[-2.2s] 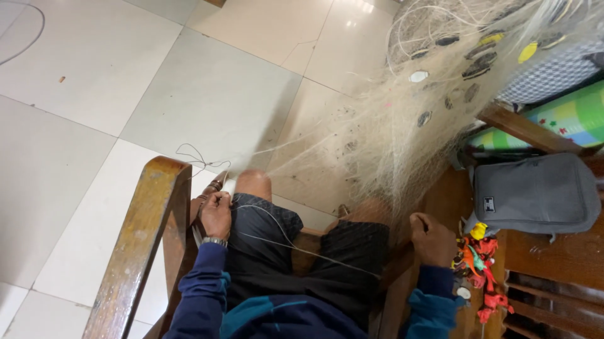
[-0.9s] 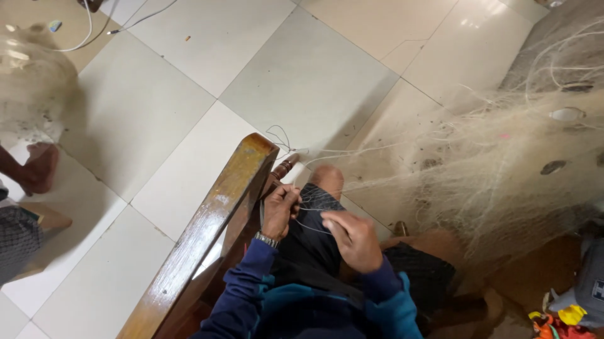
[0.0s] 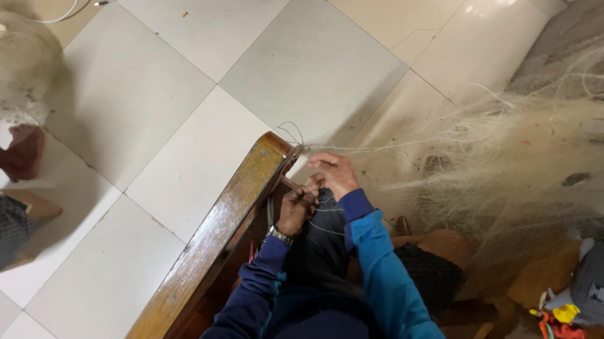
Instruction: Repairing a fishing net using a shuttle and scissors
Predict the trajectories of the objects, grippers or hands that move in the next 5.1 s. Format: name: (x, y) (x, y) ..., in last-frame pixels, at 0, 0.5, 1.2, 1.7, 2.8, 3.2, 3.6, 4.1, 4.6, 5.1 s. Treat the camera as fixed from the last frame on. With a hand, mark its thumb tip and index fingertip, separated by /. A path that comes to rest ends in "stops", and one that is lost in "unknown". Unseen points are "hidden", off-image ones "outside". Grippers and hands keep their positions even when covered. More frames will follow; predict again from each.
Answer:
translucent fishing net: (505, 165) (510, 167) (521, 161) (507, 159) (517, 191) (511, 186) (502, 184) (505, 184) (505, 182) (513, 186)
thin white twine: (321, 209) (349, 214) (358, 219) (353, 219) (324, 241) (318, 232) (312, 227) (316, 227) (305, 233) (314, 223)
left hand: (318, 191)/(317, 195) (310, 195)/(311, 195) (317, 203)/(324, 199) (309, 199)/(312, 201) (318, 220)/(318, 221) (304, 217)/(307, 210) (304, 218)/(305, 212) (305, 215)/(309, 211) (297, 211)/(297, 205) (307, 214)/(307, 210)
right hand: (313, 163)/(309, 160) (302, 166)/(293, 165) (306, 147)/(302, 134) (290, 140)/(285, 142) (337, 209)/(330, 207) (310, 194)/(309, 197) (305, 194)/(308, 196) (311, 205)/(316, 209) (313, 228)/(307, 226) (311, 238)/(306, 236)

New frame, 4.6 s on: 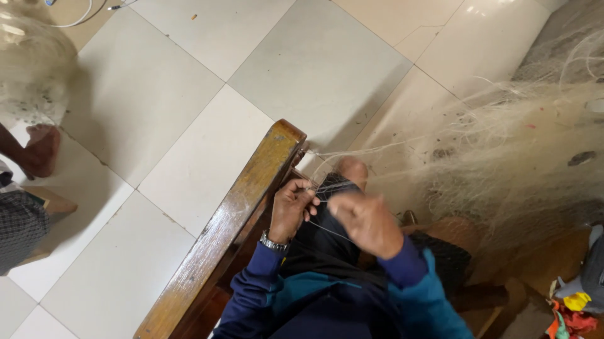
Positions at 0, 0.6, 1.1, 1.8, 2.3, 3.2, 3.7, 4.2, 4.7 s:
translucent fishing net: (514, 155) (522, 161) (523, 157) (520, 156) (513, 150) (510, 149) (511, 155) (505, 147) (505, 143)
thin white twine: (321, 212) (328, 205) (327, 210) (328, 210) (326, 200) (324, 202) (319, 208) (323, 189) (322, 188)
left hand: (313, 192)/(312, 187) (321, 197)/(321, 192) (319, 188)/(327, 187) (313, 194)/(315, 191) (315, 186)/(312, 192) (317, 193)/(312, 203) (318, 186)/(316, 188) (309, 173)/(311, 172) (308, 175)/(309, 173)
right hand: (329, 205)/(324, 204) (325, 221)/(320, 219) (319, 251)/(324, 251) (340, 228)/(350, 242) (313, 172)/(308, 166) (311, 157)/(309, 156) (325, 191)/(315, 196) (352, 143)/(352, 137) (341, 166)/(332, 167)

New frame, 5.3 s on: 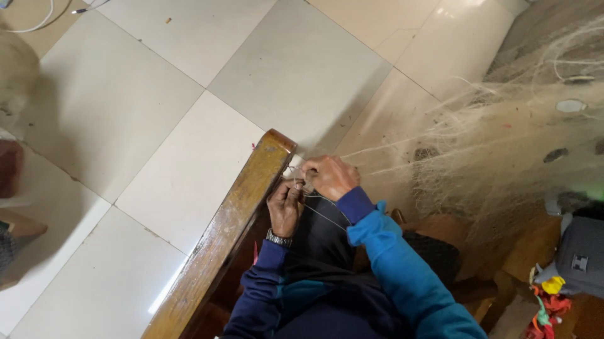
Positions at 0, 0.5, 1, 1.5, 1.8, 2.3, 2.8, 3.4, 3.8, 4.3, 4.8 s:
translucent fishing net: (495, 151) (497, 146) (526, 150) (521, 152) (521, 148) (509, 152) (513, 150) (516, 153) (520, 158) (526, 160) (521, 156)
thin white twine: (315, 207) (286, 182) (276, 172) (275, 174) (285, 187) (302, 209) (312, 207) (319, 204) (320, 209) (324, 217) (354, 229)
left hand: (299, 185)/(304, 187) (301, 184)/(305, 189) (307, 184)/(306, 179) (302, 186)/(304, 184) (300, 188)/(303, 190) (296, 188)/(294, 191) (304, 182)/(305, 183) (304, 178)/(311, 180) (310, 187)/(311, 195) (311, 198)/(313, 195) (329, 216)/(328, 205)
right hand: (307, 172)/(304, 172) (296, 177)/(298, 176) (296, 177)/(304, 181) (301, 176)/(302, 176) (311, 184)/(312, 179) (334, 221)/(336, 226) (311, 232)/(314, 237) (328, 242)/(334, 244) (327, 246)/(326, 239) (382, 252)/(375, 241) (489, 294)/(481, 289)

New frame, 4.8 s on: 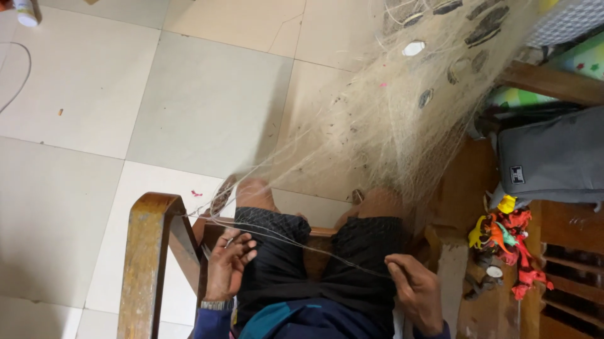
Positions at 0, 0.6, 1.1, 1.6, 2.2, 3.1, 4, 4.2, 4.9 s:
translucent fishing net: (396, 108) (396, 108) (396, 108) (396, 108) (396, 108) (396, 108) (402, 99) (402, 95) (403, 102)
black-handled scissors: (218, 278) (218, 278) (218, 278) (218, 278) (200, 292) (378, 231) (466, 183) (455, 168) (485, 182)
left hand: (241, 244)/(238, 232) (208, 278)/(206, 274) (213, 268)/(207, 260) (221, 280)/(205, 279) (206, 293)/(201, 290) (383, 220)/(396, 225) (406, 185)/(399, 180) (404, 189)/(399, 181) (407, 174)/(416, 179)
right hand: (391, 262)/(385, 259) (434, 261)/(422, 246) (469, 281)/(477, 247) (417, 236)/(423, 233) (431, 249)/(436, 242) (364, 259)/(371, 230) (431, 207)/(442, 181) (428, 200)/(438, 163) (448, 215)/(455, 177)

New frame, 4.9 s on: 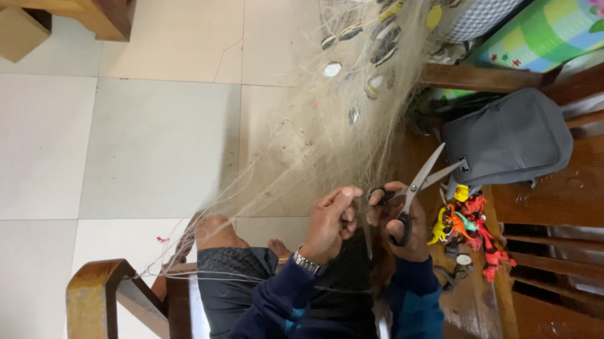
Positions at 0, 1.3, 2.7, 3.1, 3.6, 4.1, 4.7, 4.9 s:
black-handled scissors: (413, 189) (414, 186) (421, 186) (424, 186) (423, 185) (422, 184) (417, 182) (421, 175)
left hand: (348, 191)/(359, 193) (341, 184)/(350, 183) (345, 205)/(348, 203) (343, 203)/(346, 202) (350, 211)/(353, 210) (340, 201)/(343, 206) (342, 205)/(344, 207) (346, 210)/(349, 214)
right hand: (388, 225)/(391, 186) (392, 222)/(391, 183) (399, 222)/(400, 183) (402, 220)/(401, 183) (401, 222)/(401, 182) (399, 220)/(401, 182) (397, 216)/(398, 180) (389, 204)/(405, 172)

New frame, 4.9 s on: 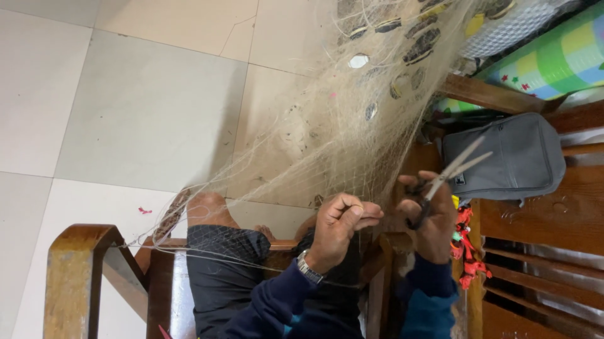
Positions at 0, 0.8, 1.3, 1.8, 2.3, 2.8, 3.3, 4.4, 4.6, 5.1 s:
black-handled scissors: (438, 182) (385, 234) (391, 221) (388, 218) (387, 217) (423, 226) (405, 207) (410, 186) (413, 186) (420, 183)
left hand: (359, 207)/(361, 211) (353, 201)/(358, 205) (356, 201)/(358, 209) (358, 199)/(363, 206) (360, 199)/(367, 203) (353, 200)/(357, 193) (364, 204)/(365, 203) (359, 202)/(362, 205) (362, 202)/(364, 204) (363, 203)/(367, 205)
right hand: (403, 206)/(422, 177) (383, 269)/(384, 244) (396, 255)/(396, 232) (397, 247)/(405, 238) (394, 247)/(407, 233) (425, 262)/(424, 233) (389, 237)/(390, 214) (379, 205)/(395, 183) (383, 205)/(399, 185) (383, 205)/(401, 185)

